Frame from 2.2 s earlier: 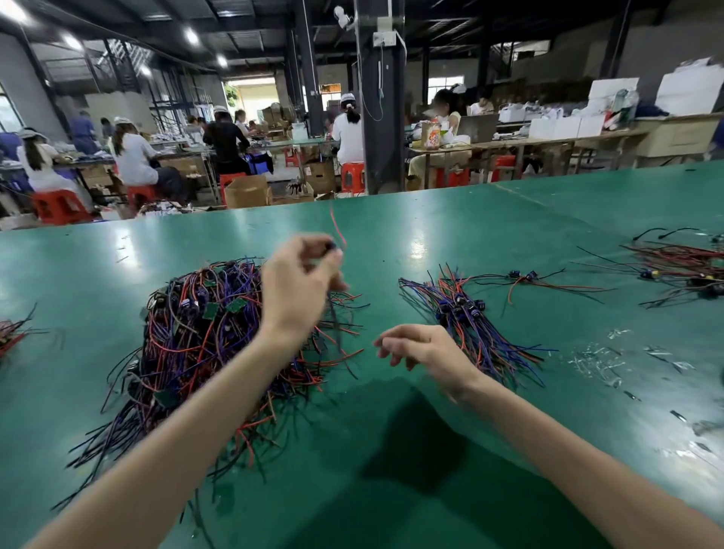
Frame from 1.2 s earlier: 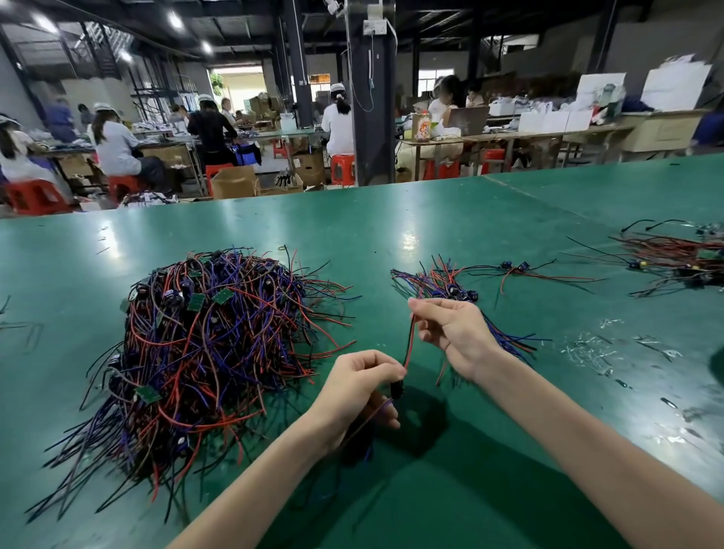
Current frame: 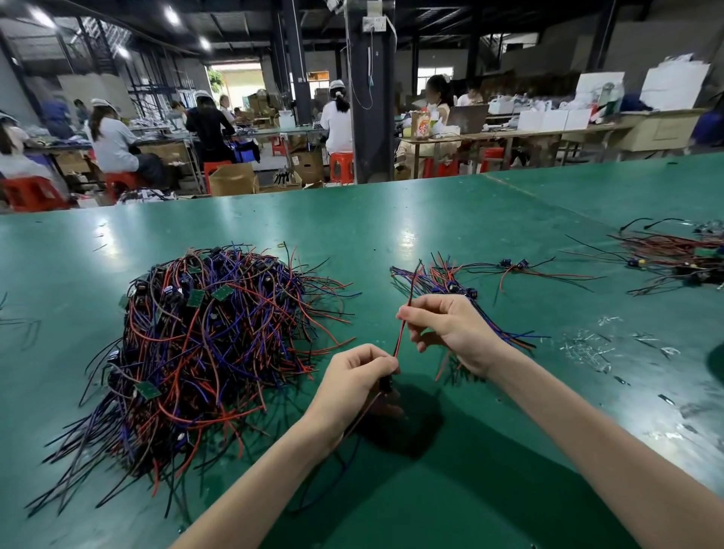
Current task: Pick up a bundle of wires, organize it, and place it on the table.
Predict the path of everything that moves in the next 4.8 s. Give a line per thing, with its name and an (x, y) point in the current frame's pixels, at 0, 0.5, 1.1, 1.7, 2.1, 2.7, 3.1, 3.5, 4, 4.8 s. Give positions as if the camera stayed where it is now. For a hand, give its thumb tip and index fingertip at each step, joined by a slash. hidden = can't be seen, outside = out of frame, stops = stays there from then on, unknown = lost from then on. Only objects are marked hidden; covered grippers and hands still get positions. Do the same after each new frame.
small black module with red, black and blue wires: (386, 381) (380, 385) (374, 381) (384, 373) (392, 371) (395, 367) (393, 367) (391, 373) (387, 371) (388, 367)
left hand: (395, 363)/(394, 373) (392, 363)/(400, 363) (390, 356)/(392, 360) (395, 361)/(397, 366) (400, 365)/(403, 370) (403, 364)/(411, 366) (401, 362)/(403, 367) (400, 368)/(398, 377) (396, 366)/(394, 374) (399, 360)/(397, 368)
right hand: (396, 314)/(399, 320) (407, 303)/(405, 308) (391, 322)/(390, 330) (416, 301)/(416, 300) (428, 288)/(424, 300) (425, 305)/(431, 307) (429, 292)/(433, 300) (429, 286)/(432, 295) (427, 281)/(426, 289) (438, 281)/(430, 291)

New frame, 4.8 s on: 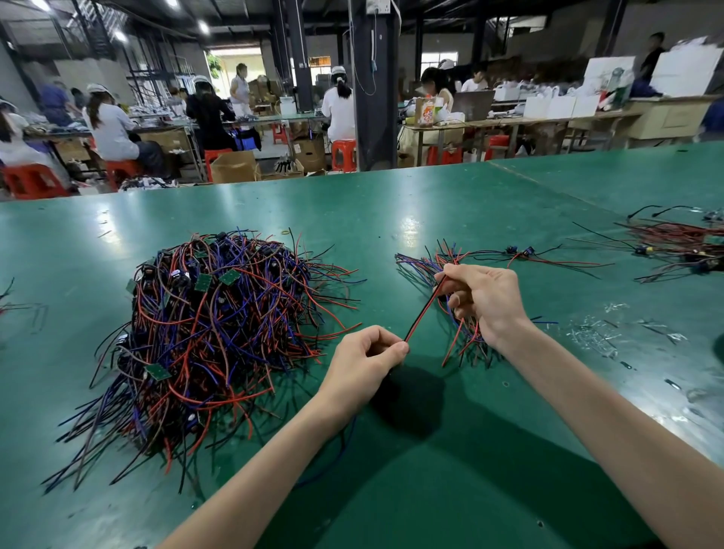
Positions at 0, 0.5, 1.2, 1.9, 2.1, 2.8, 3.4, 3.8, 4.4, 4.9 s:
small black module with red, black and blue wires: (396, 352) (392, 365) (385, 328) (394, 325) (393, 326) (394, 319) (387, 317) (387, 316) (420, 282) (441, 262)
left hand: (407, 345)/(405, 353) (397, 347)/(416, 343) (397, 336)/(378, 307) (390, 335)/(395, 335) (395, 337)/(400, 337) (392, 336)/(398, 346) (381, 331)/(397, 341) (395, 338)/(407, 345) (414, 359)/(436, 358) (412, 359)/(433, 360)
right hand: (446, 267)/(438, 277) (445, 261)/(439, 274) (389, 325)/(383, 330) (394, 315)/(385, 317) (393, 321)/(387, 319) (385, 321)/(402, 321) (386, 315)/(395, 331) (386, 326)/(387, 324) (413, 293)/(420, 282) (431, 273)/(445, 260)

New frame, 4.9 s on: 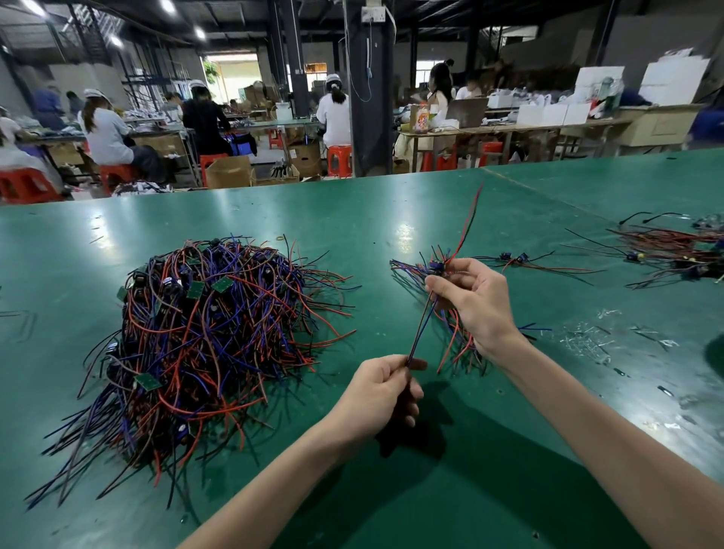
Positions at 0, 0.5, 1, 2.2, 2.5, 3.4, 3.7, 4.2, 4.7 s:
small black module with red, black and blue wires: (436, 269) (443, 268) (440, 266) (436, 273) (424, 284) (439, 268) (439, 254) (452, 281) hidden
left hand: (406, 367)/(428, 368) (403, 364)/(405, 378) (391, 360)/(399, 373) (433, 371)/(419, 375) (433, 367)/(420, 372) (424, 378)/(420, 385) (427, 379)/(422, 388) (419, 377)/(419, 385) (419, 377)/(419, 385)
right hand: (425, 280)/(439, 267) (432, 279)/(449, 269) (427, 278)/(444, 263) (423, 287)/(434, 273) (412, 297)/(426, 283) (436, 279)/(440, 269) (439, 266)/(436, 263) (450, 288)/(451, 280) (428, 290)/(458, 268)

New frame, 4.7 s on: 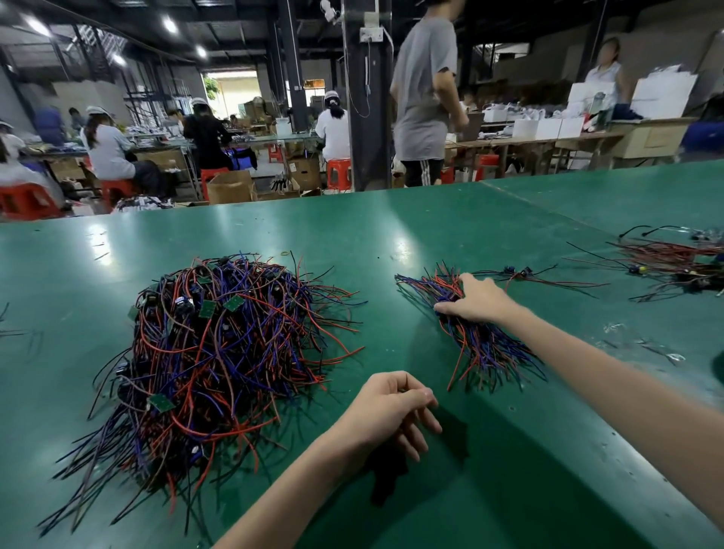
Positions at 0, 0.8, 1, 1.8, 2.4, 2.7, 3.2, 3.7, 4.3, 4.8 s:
small black module with red, black and blue wires: hidden hidden hidden hidden hidden (230, 269) (214, 247) (246, 208) (381, 335) (392, 357)
left hand: (431, 396)/(431, 404) (421, 392)/(421, 397) (374, 345)/(377, 341) (196, 250)/(195, 231) (232, 228)/(233, 211) (235, 285)/(238, 288) (192, 249)/(199, 252) (233, 213)/(249, 198) (380, 346)/(390, 339) (399, 350)/(403, 356)
right hand: (435, 306)/(463, 283) (429, 305)/(457, 265) (396, 334)/(411, 290) (408, 340)/(427, 325) (409, 340)/(420, 323) (410, 341)/(418, 329) (410, 342)/(418, 331) (401, 334)/(396, 315) (391, 331)/(396, 324) (390, 345)/(401, 328)

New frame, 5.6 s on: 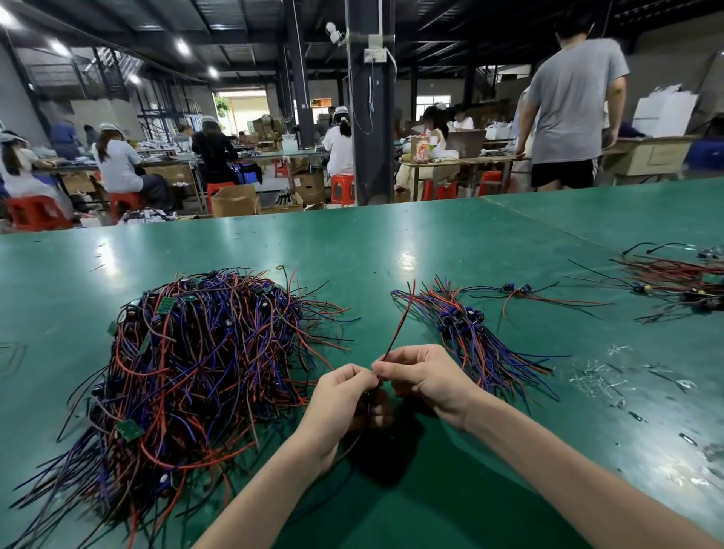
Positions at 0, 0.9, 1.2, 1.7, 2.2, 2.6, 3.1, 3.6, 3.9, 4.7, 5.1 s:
small black module with red, black and blue wires: (371, 385) (376, 392) (379, 395) (377, 399) (381, 398) (380, 399) (374, 391) (380, 384) (380, 387) (380, 396) (380, 400)
left hand: (378, 379)/(381, 383) (383, 384)/(383, 385) (385, 388)/(384, 390) (381, 389)/(382, 391) (386, 388)/(388, 392) (384, 390)/(389, 393) (378, 385)/(388, 389) (375, 374)/(399, 386) (374, 377)/(399, 385) (388, 379)/(390, 393) (384, 386)/(386, 395)
right hand: (370, 370)/(373, 373) (415, 319)/(421, 323) (421, 318)/(431, 320) (429, 316)/(438, 317) (443, 303)/(445, 311) (443, 303)/(451, 311) (439, 304)/(447, 311) (443, 305)/(454, 310) (442, 306)/(453, 313) (430, 307)/(439, 311) (432, 306)/(436, 311)

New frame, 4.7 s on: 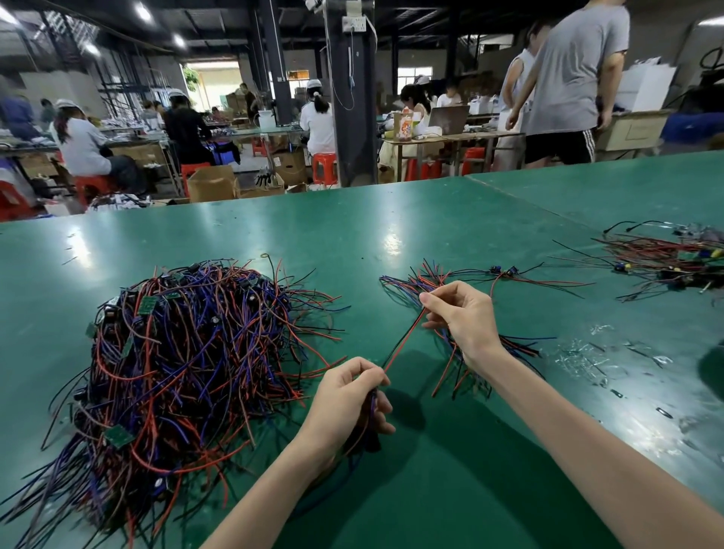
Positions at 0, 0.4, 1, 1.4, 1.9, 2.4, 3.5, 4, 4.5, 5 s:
small black module with red, black and blue wires: (374, 388) (374, 392) (377, 394) (381, 390) (352, 357) (350, 341) (342, 332) (318, 325) (301, 325) (282, 322)
left hand: (382, 372)/(385, 386) (378, 379)/(381, 388) (383, 382)/(386, 394) (388, 379)/(392, 392) (353, 345)/(362, 349) (357, 337)/(365, 349) (354, 345)/(359, 342) (335, 329)/(334, 328) (318, 326)/(319, 326) (299, 323)/(299, 326)
right hand: (421, 297)/(430, 301) (423, 296)/(427, 300) (421, 299)/(433, 308) (429, 294)/(434, 300) (379, 317)/(370, 344) (352, 359)/(353, 371) (349, 388)/(359, 391) (346, 422)/(345, 409) (341, 452)/(339, 427) (344, 462)/(330, 454)

